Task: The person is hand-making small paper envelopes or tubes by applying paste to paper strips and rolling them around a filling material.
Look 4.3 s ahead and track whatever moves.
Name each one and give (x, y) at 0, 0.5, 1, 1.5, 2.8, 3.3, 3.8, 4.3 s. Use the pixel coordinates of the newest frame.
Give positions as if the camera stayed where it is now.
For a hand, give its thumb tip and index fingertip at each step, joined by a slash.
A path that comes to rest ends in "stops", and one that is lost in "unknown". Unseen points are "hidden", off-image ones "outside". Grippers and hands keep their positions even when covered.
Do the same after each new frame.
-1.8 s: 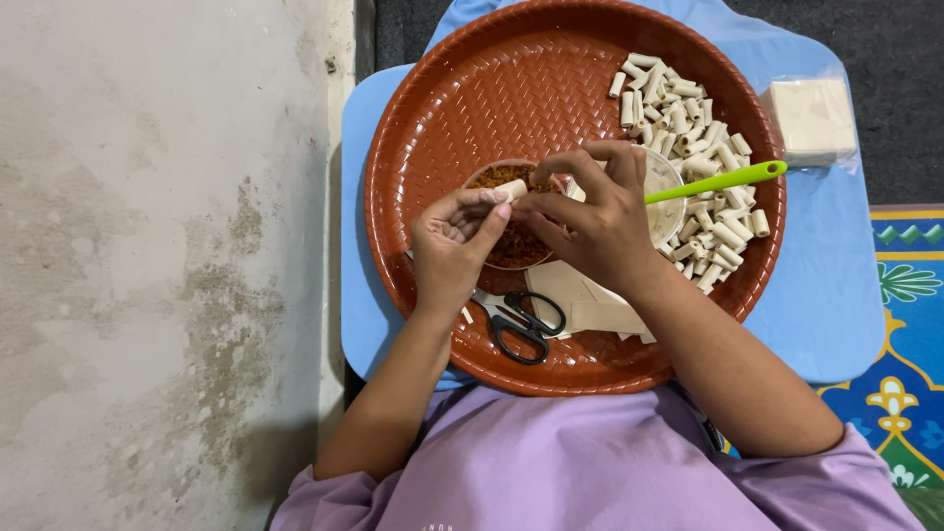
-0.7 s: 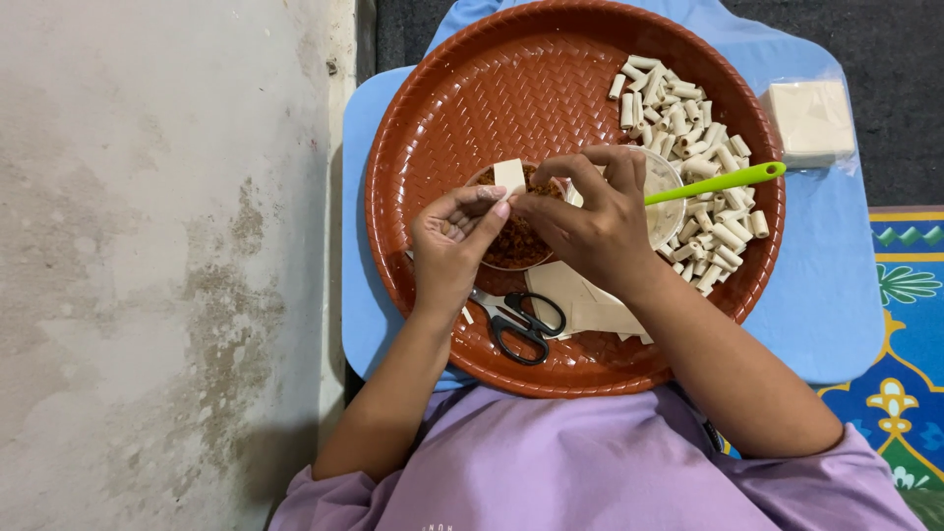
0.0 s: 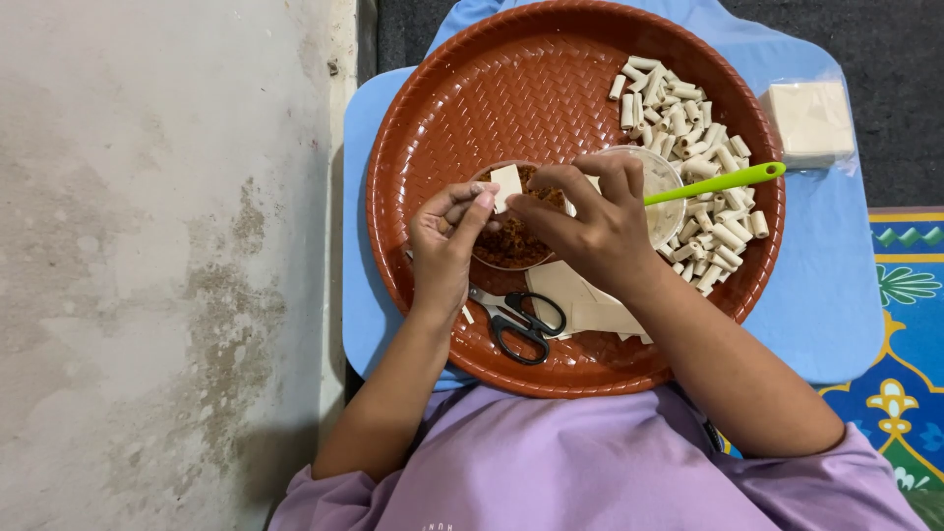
left hand: (490, 195)/(491, 187) (496, 201)/(486, 194) (501, 204)/(485, 178) (498, 203)/(483, 181) (512, 210)/(482, 173) (492, 197)/(468, 167) (493, 202)/(485, 189) (508, 207)/(496, 197)
right hand: (522, 192)/(526, 206) (518, 197)/(533, 218) (520, 194)/(531, 209) (521, 193)/(531, 214) (514, 203)/(524, 203) (526, 190)/(530, 187) (516, 195)/(521, 199) (521, 189)/(525, 192)

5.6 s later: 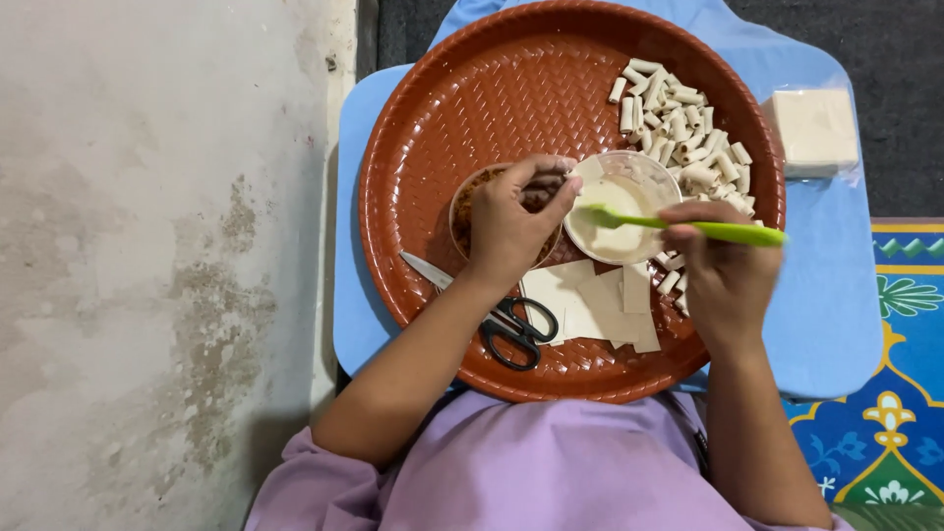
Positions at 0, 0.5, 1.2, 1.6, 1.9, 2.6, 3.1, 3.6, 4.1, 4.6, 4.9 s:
cream paper wrapper strip: (587, 174) (604, 179) (604, 180) (604, 176) (601, 177) (602, 175) (601, 178) (604, 183) (605, 204) (599, 200) (605, 193)
green silicone brush: (683, 226) (710, 257) (723, 251) (712, 246) (715, 250) (703, 255) (720, 239) (676, 198) stops
left hand: (574, 181)/(566, 168) (595, 192)/(585, 169) (592, 195)/(585, 173) (593, 193)/(589, 170) (593, 191)/(591, 169) (591, 192)/(587, 173) (590, 194)/(585, 176) (593, 203)/(585, 186) (606, 208)/(563, 145) (606, 218)/(561, 144) (604, 209)/(564, 149)
right hand: (669, 224)/(673, 214) (715, 278)/(722, 255) (737, 272)/(736, 253) (726, 262)/(727, 245) (727, 271)/(728, 249) (717, 273)/(718, 256) (730, 228)/(724, 227) (704, 181)/(779, 172) (592, 214)/(598, 192) (594, 209)/(605, 194) (596, 205)/(613, 187)

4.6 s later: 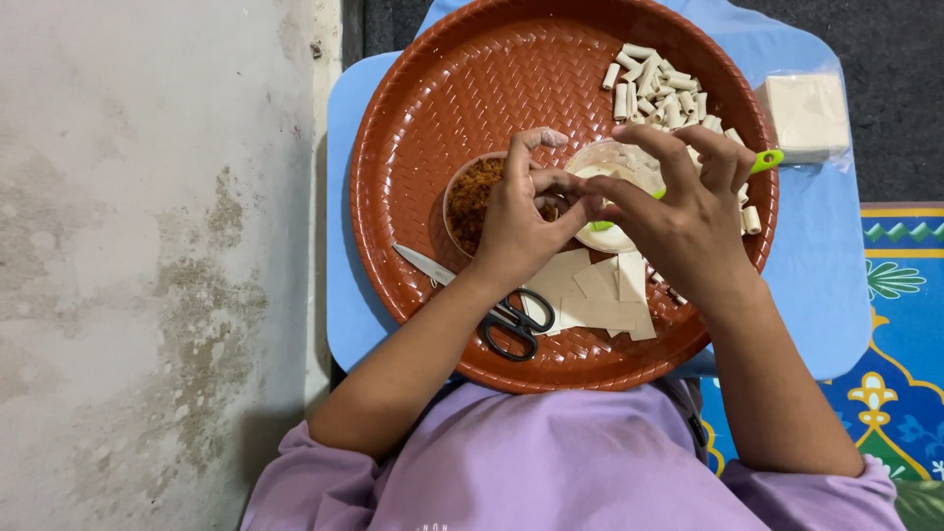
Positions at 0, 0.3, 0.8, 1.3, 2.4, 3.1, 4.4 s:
left hand: (600, 207)/(555, 132) (598, 198)/(558, 138) (591, 195)/(566, 146) (591, 193)/(571, 129) (596, 190)/(559, 131) (596, 188)/(551, 136) (586, 186)/(543, 127)
right hand: (588, 198)/(599, 183) (591, 195)/(607, 176) (610, 185)/(606, 199) (616, 176)/(617, 196) (612, 174)/(620, 182) (610, 181)/(612, 187) (605, 194)/(612, 195)

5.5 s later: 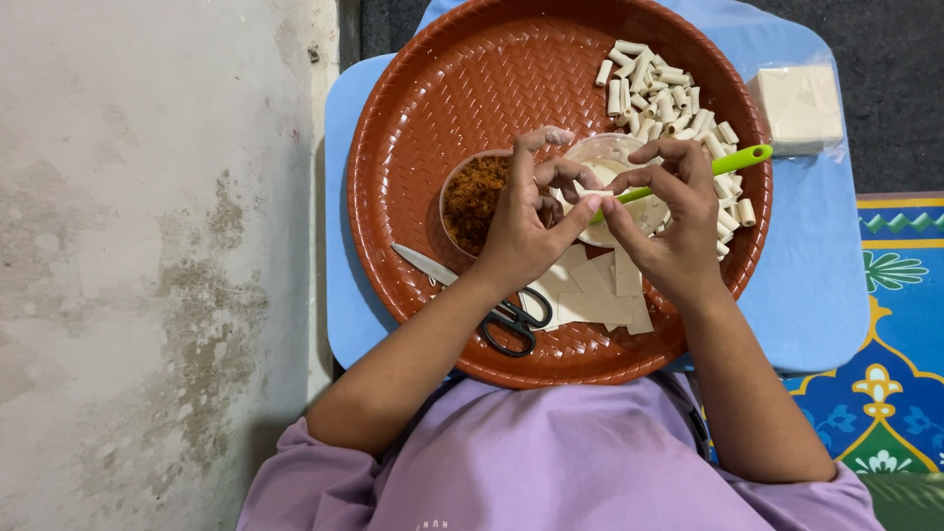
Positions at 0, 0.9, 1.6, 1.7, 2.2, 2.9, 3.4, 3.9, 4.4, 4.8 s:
cream paper wrapper strip: (594, 192) (603, 193) (747, 150) (818, 132) hidden hidden hidden hidden hidden hidden
cream paper wrapper strip: (627, 273) (627, 273) (627, 273) (627, 273) (627, 273) (631, 271) (630, 273) (642, 269) (639, 245) (526, 153)
left hand: (594, 200)/(566, 139) (598, 194)/(559, 138) (582, 192)/(553, 141) (577, 184)/(550, 137) (571, 182)/(544, 135) (576, 177)/(548, 141) (579, 185)/(564, 159) (604, 223)/(609, 193) (622, 263)/(614, 252) (518, 174)/(510, 166)
right hand: (603, 196)/(611, 194) (607, 195)/(618, 190) (750, 148)/(767, 149) (833, 131)/(858, 144) (774, 204)/(784, 180) (627, 292)/(647, 274) (646, 302)/(645, 271) (672, 300)/(662, 267) (663, 234)/(662, 194) (592, 164)/(599, 130)

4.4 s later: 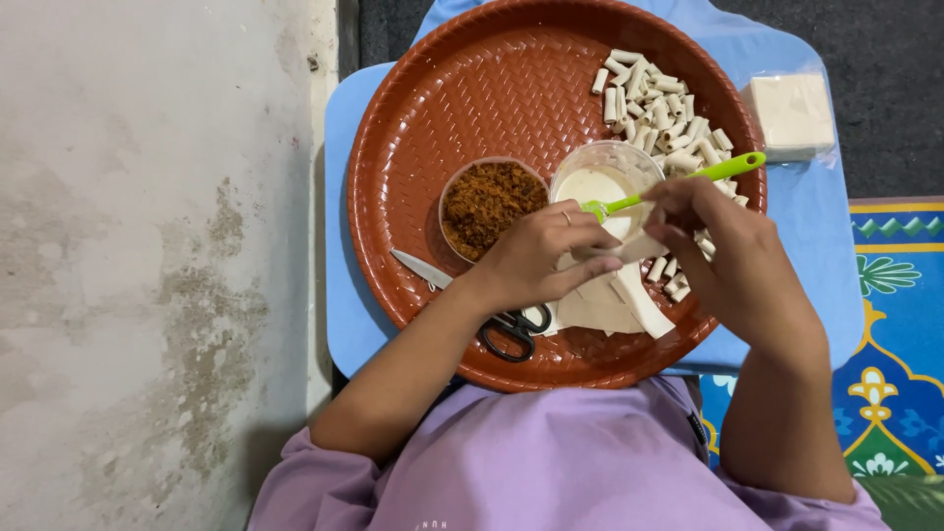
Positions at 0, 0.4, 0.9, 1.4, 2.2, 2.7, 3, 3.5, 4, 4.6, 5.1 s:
cream paper wrapper strip: (631, 248) (518, 158) (472, 167) (467, 166) (466, 166) (467, 167) (473, 170) stops
left hand: (616, 266)/(608, 255) (511, 179)/(503, 171) (467, 184)/(463, 169) (464, 186)/(455, 167) (463, 186)/(456, 168) (463, 186)/(457, 170) (470, 190)/(461, 170) (481, 194)/(475, 172) stops
right hand: (656, 236)/(654, 197) (584, 168)/(590, 134) (535, 213)/(542, 194) (534, 212)/(540, 204) (528, 193)/(527, 181) (526, 193)/(527, 185) (528, 192)/(530, 181) (504, 188)/(505, 187) (514, 178)/(518, 173) (508, 194)/(509, 192) (512, 192)/(509, 190)

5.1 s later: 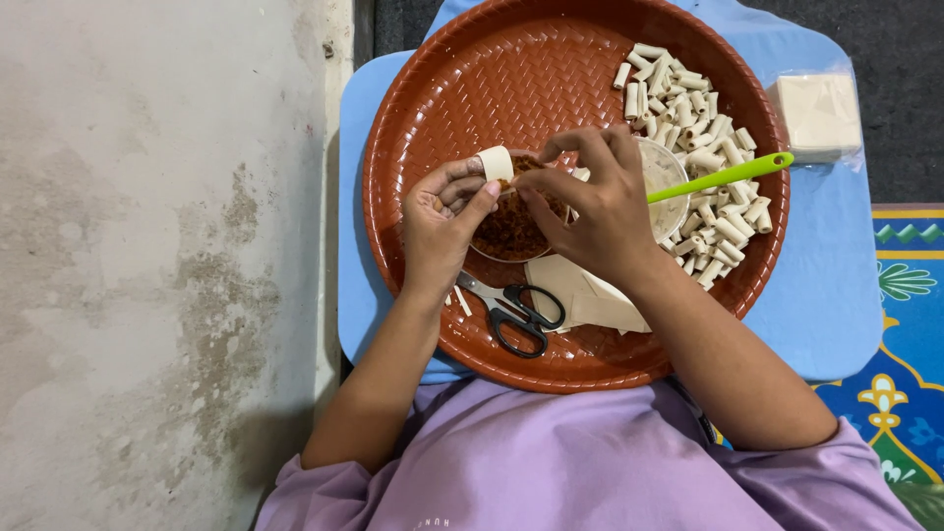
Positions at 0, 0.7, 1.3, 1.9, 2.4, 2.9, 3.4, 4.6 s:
right hand: (528, 185)/(525, 182) (534, 184)/(535, 189) (526, 203)/(540, 196) (529, 191)/(548, 192) (532, 189)/(531, 192) (534, 198)/(539, 191) (516, 178)/(524, 188) (559, 190)/(525, 177)

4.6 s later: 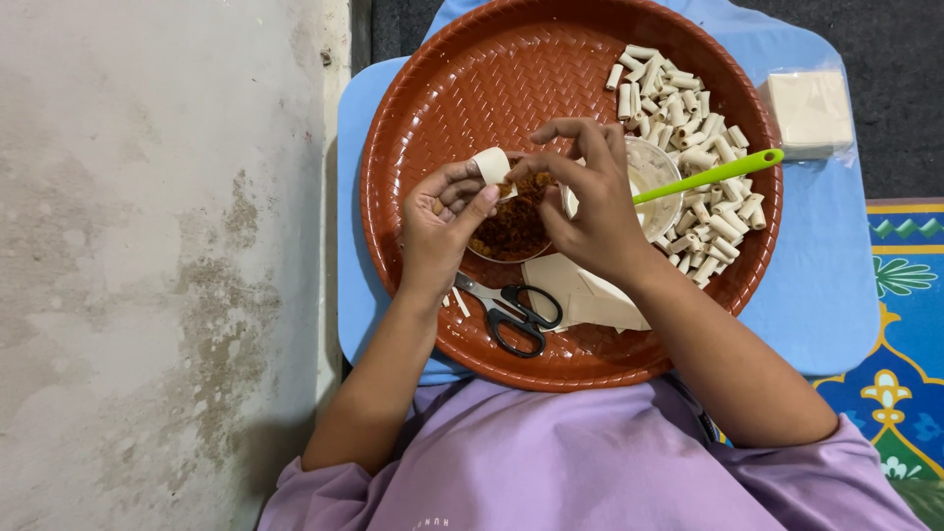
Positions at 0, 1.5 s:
right hand: (553, 193)/(519, 181) (518, 194)/(524, 190)

